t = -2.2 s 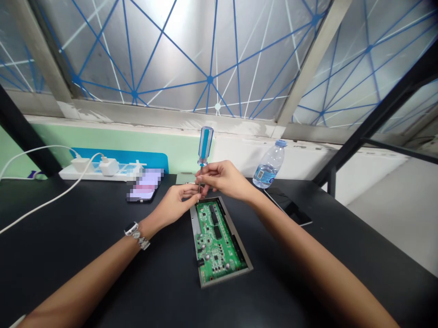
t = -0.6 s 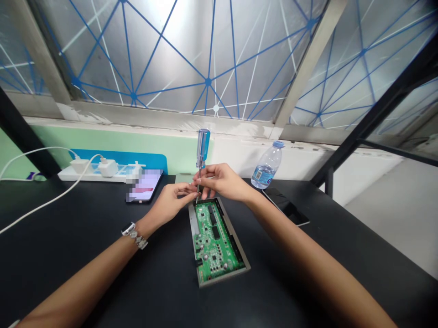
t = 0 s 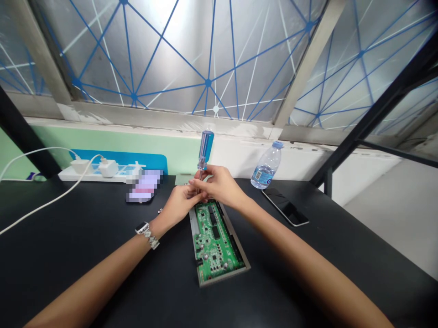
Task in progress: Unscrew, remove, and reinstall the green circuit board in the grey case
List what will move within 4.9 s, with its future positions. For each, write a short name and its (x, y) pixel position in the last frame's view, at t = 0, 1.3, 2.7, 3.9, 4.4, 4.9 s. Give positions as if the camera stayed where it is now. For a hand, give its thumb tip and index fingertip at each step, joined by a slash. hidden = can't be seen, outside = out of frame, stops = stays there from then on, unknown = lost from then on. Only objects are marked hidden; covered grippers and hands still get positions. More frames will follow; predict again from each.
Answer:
blue-handled screwdriver: (202, 165) (205, 159) (254, 197) (252, 197) (248, 197) (247, 196)
small silver screw: hidden hidden (204, 212) hidden hidden (164, 210)
left hand: (209, 194)/(207, 199) (196, 196)/(197, 191) (198, 216)/(201, 213) (174, 201)/(173, 205) (161, 208)/(160, 212) (163, 213)/(167, 209)
right hand: (192, 182)/(197, 182) (201, 180)/(199, 180) (233, 200)/(243, 201) (237, 195)/(240, 199) (233, 199)/(237, 203) (232, 199)/(236, 202)

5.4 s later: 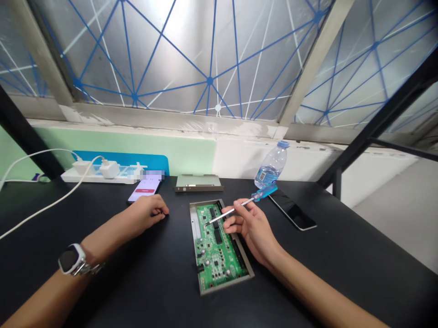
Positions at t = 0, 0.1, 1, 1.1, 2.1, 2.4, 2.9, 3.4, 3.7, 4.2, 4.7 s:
blue-handled screwdriver: (251, 200) (252, 198) (241, 203) (239, 205) (231, 200) stops
green circuit board: (218, 247) (218, 247) (218, 247) (218, 247) (211, 238) (206, 238) (201, 221) (196, 224) (202, 215) (204, 206) (206, 215)
grey metal case: (220, 247) (220, 247) (220, 247) (220, 247) (216, 238) (214, 242) (221, 252) stops
left hand: (163, 215)/(166, 217) (162, 215)/(165, 217) (205, 276)/(209, 213) (203, 285)/(210, 213) (200, 286)/(203, 198) (197, 281)/(196, 193) (185, 195)/(205, 195) (192, 202)/(205, 207) (195, 202)/(197, 197) (187, 199)/(187, 189) (198, 212)/(188, 199)
right hand: (234, 202)/(238, 205) (236, 200)/(239, 205) (244, 215)/(243, 211) (244, 215)/(243, 212) (212, 228)/(220, 231) (209, 227)/(215, 231) (203, 206)/(211, 220) (205, 225)/(215, 228) (211, 235)/(223, 235) (220, 216)/(227, 228) (219, 220)/(206, 212)

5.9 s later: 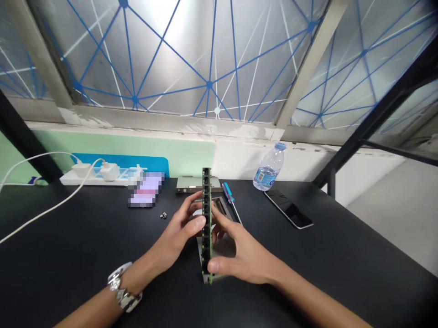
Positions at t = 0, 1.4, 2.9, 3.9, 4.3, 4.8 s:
green circuit board: (207, 223) (210, 210) (214, 226) (206, 222) (209, 215) (210, 211)
left hand: (201, 215)/(205, 195) (191, 201)/(197, 195) (191, 227)/(194, 188) (191, 210)/(184, 174) (192, 213)/(186, 217) (192, 204)/(191, 215)
right hand: (207, 267)/(207, 201) (224, 218)/(216, 206) (230, 215)/(221, 205) (214, 265)/(213, 216) (224, 229)/(220, 222) (227, 216)/(230, 227)

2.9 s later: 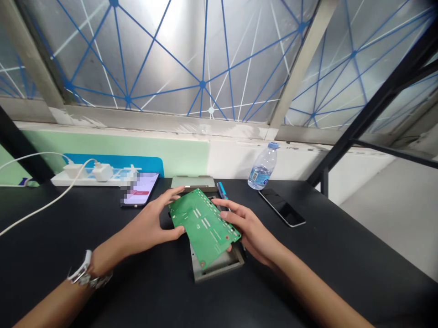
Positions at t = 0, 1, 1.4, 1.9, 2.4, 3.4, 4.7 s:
green circuit board: (204, 225) (196, 221) (199, 214) (200, 210) (203, 206) (201, 220) (198, 216)
left hand: (182, 226)/(186, 187) (182, 209)/(175, 174) (183, 212)/(177, 217) (182, 203)/(181, 214) (182, 204)/(185, 209) (189, 216)/(202, 205) (198, 221)/(195, 195)
right hand: (219, 213)/(212, 205) (201, 263)/(203, 215) (212, 227)/(209, 221) (217, 215)/(220, 226) (222, 211)/(216, 202) (210, 222)/(212, 195) (201, 259)/(202, 205)

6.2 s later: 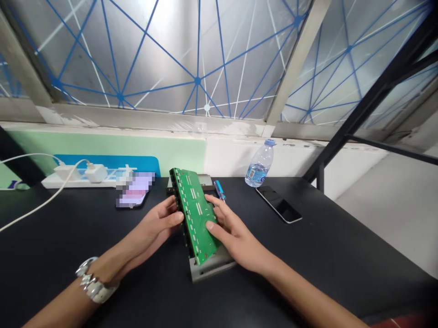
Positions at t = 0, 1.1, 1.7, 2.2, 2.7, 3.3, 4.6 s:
green circuit board: (196, 215) (200, 222) (199, 209) (198, 205) (194, 214) (200, 230) (196, 201)
left hand: (186, 212)/(192, 197) (192, 215)/(199, 199) (174, 206)/(186, 194) (182, 207)/(198, 208) (189, 246)/(204, 225) (186, 229)/(184, 182) (178, 202)/(181, 196)
right hand: (208, 222)/(204, 198) (199, 259)/(191, 207) (214, 224)/(206, 214) (216, 219)/(213, 207) (219, 221)/(211, 197) (216, 245)/(215, 240) (225, 227)/(224, 223)

